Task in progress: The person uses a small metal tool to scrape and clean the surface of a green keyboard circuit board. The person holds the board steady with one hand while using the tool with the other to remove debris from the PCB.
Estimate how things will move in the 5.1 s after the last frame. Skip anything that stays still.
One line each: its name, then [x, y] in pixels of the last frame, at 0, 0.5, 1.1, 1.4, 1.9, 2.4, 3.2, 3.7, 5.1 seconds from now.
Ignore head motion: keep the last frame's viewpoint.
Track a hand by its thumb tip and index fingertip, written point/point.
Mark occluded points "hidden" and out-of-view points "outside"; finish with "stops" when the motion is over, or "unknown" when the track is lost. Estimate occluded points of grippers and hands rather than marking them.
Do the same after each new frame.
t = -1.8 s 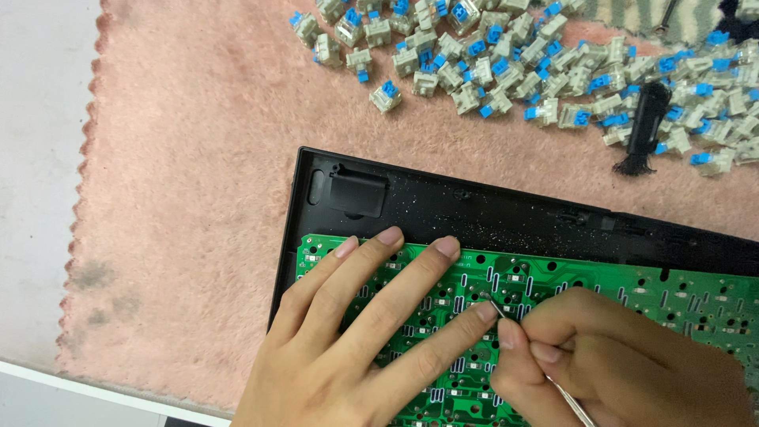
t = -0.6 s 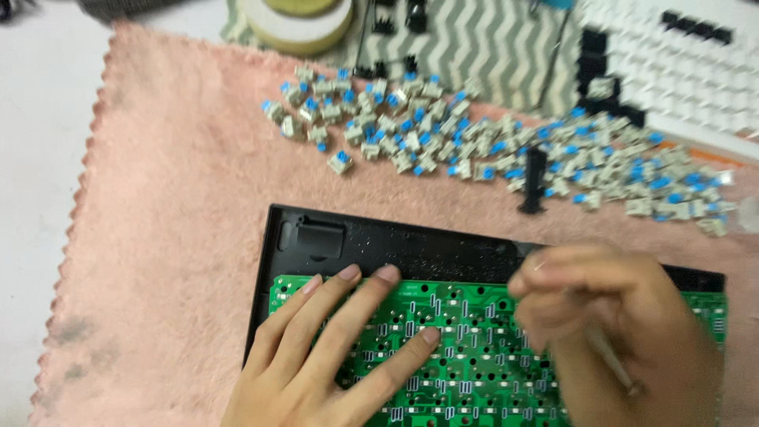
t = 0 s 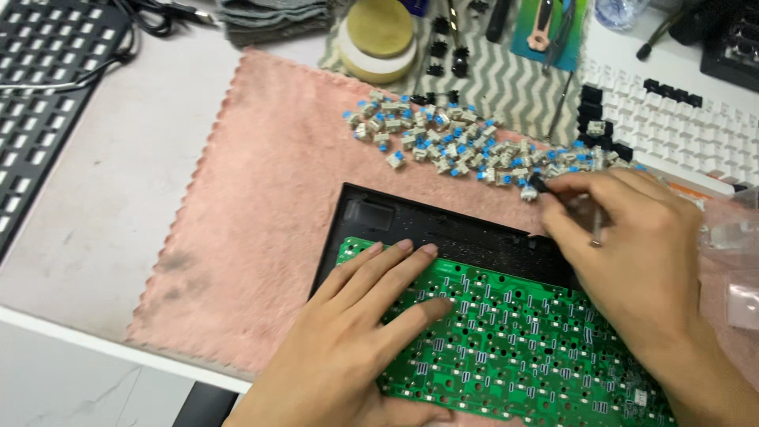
green keyboard circuit board: [498, 338] [500, 359] [499, 354] [506, 349] [504, 334] [506, 310] [494, 298] [492, 294] [499, 302]
small metal screwdriver: [596, 219] [520, 296] [502, 255] [577, 238] [563, 318] [521, 312] [485, 334] [487, 336] [491, 338]
small black brush: [542, 187] [468, 300] [474, 259] [514, 212] [537, 190] stops
left hand: [453, 423]/[445, 307] outside/[445, 314] outside/[445, 310] outside/[446, 309] [461, 414]/[454, 294] [429, 293]/[454, 283] [429, 292]/[451, 283] [428, 293]/[451, 282] [435, 295]/[457, 280]
right hand: [544, 198]/[551, 190] [471, 304]/[470, 289] [463, 294]/[466, 277] [515, 226]/[521, 210] [539, 274]/[518, 256] [474, 297]/[508, 313] [458, 309]/[500, 344] [461, 310]/[504, 348] [469, 303]/[500, 344]

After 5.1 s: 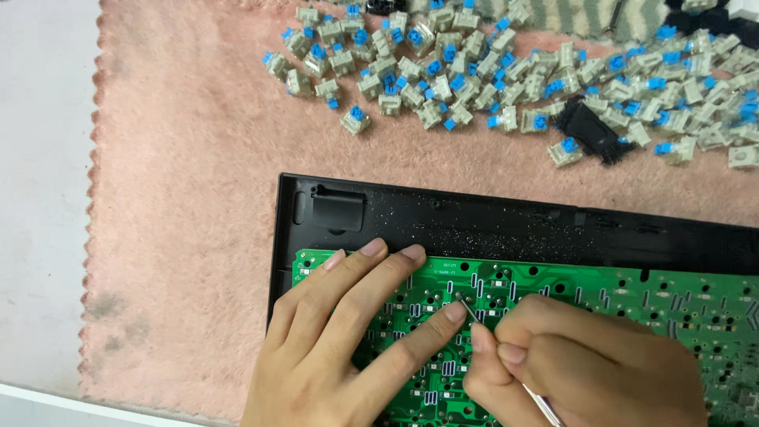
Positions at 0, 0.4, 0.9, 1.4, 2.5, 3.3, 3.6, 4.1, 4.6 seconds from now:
green keyboard circuit board: [528, 350] [524, 348] [522, 349] [518, 348] [519, 356] [546, 407] outside [533, 414] outside
small metal screwdriver: [519, 377] [520, 378] [520, 377] [521, 378] [525, 379] outside outside outside outside
left hand: [424, 347]/[462, 304] [418, 348]/[459, 304] [418, 350]/[459, 305] [412, 375]/[455, 309] [417, 384]/[455, 312] outside/[462, 340] outside outside outside/[496, 412]
right hand: [485, 321]/[532, 389] [482, 322]/[539, 396] [481, 330]/[538, 396] [470, 326]/[532, 396] [477, 336]/[542, 396] [736, 333]/outside outside/[715, 281] [638, 346]/[595, 297] [693, 329]/[642, 305]

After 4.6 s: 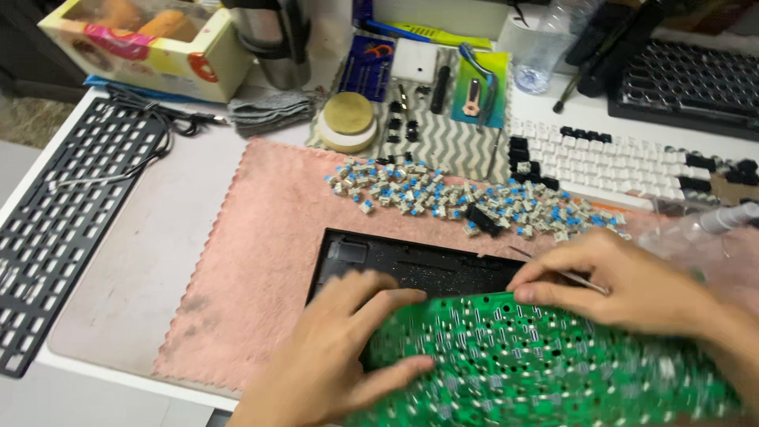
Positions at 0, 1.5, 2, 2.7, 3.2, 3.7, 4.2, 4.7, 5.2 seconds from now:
green keyboard circuit board: [534, 362] [391, 274] [387, 264] [372, 250] stops
small metal screwdriver: [562, 273] [510, 342] [497, 353] [454, 362] [442, 348] [444, 353] [454, 363] [471, 378] [448, 351]
left hand: [432, 365]/[424, 298] [445, 372]/[415, 327] [402, 289]/[374, 231] [410, 286]/[362, 223] [410, 287]/[360, 227] stops
right hand: [519, 298]/[506, 299] [477, 341]/[494, 337] [460, 352]/[480, 347] [433, 339]/[459, 363] [426, 319]/[453, 356] [428, 323]/[455, 358] [433, 336]/[463, 366] [444, 352]/[480, 382] [429, 322]/[462, 352]

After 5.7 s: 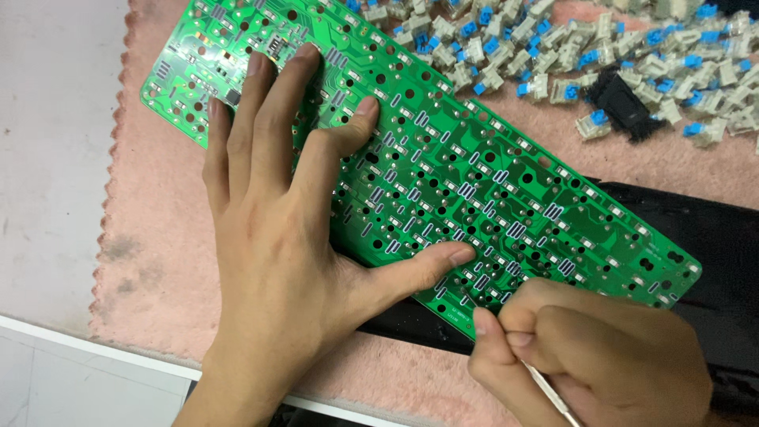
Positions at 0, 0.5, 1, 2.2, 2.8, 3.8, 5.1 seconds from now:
green keyboard circuit board: [409, 176] [412, 172] [412, 173] [411, 174] [400, 180] [414, 246] [420, 190]
small metal screwdriver: [529, 370] [529, 372] [531, 372] [529, 372] [643, 322] outside [604, 403]
small black brush: [624, 104] [624, 104] [624, 104] [624, 104] [624, 104] [682, 106] [511, 297]
left hand: [470, 252]/[373, 122] [472, 249]/[373, 119] [473, 249]/[374, 121] [471, 250]/[374, 120] [478, 253]/[371, 116] [458, 298]/[423, 167] [459, 264]/[425, 157]
right hand: [487, 306]/[566, 379] [486, 312]/[557, 374] [487, 313]/[565, 379] [493, 308]/[562, 386] [563, 263]/[633, 316] [727, 177]/[758, 196] [510, 380]/[561, 421]

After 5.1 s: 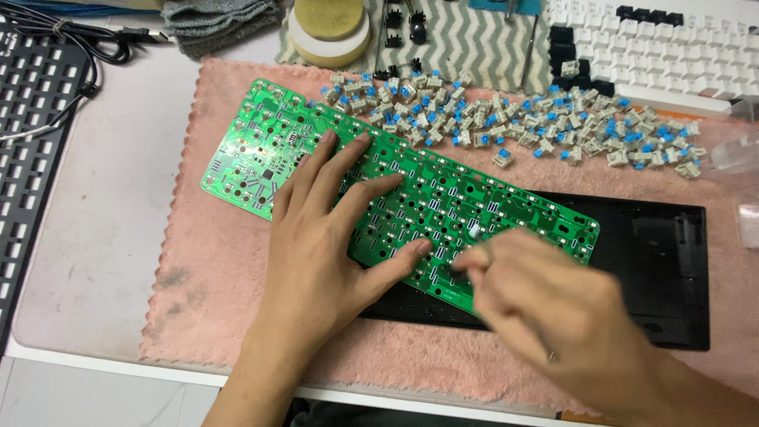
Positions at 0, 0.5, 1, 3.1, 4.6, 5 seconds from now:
small metal screwdriver: [518, 302] [516, 323] [589, 159] hidden [485, 311] [485, 303]
small black brush: [463, 263] [452, 285] [523, 158] stops
left hand: [427, 245]/[398, 182] [428, 244]/[401, 180] [429, 242]/[401, 180] [429, 230]/[399, 176] stops
right hand: [466, 304]/[499, 322] [473, 293]/[498, 313] [536, 155]/[572, 178] unknown

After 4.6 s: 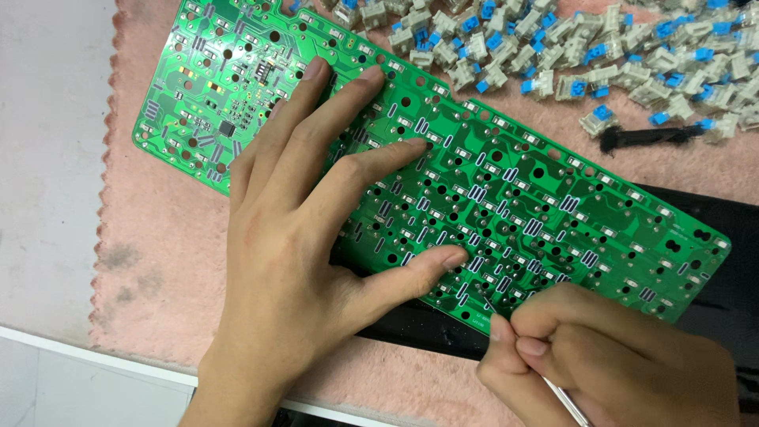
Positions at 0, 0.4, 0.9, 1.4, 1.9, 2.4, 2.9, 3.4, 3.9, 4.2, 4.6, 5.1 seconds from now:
small metal screwdriver: [543, 378] [546, 370] [547, 370] [548, 375] [547, 374] [549, 376] [548, 376] [549, 380] [555, 379] [570, 366] [569, 366] [583, 365]
right hand: [507, 303]/[560, 388] [507, 301]/[556, 380] [505, 297]/[563, 384] [502, 299]/[566, 388] [503, 299]/[560, 388] [498, 296]/[555, 389] [501, 302]/[563, 386] [502, 300]/[557, 388] [510, 304]/[562, 386] [527, 302]/[572, 361] [517, 303]/[561, 347] [521, 298]/[606, 360]

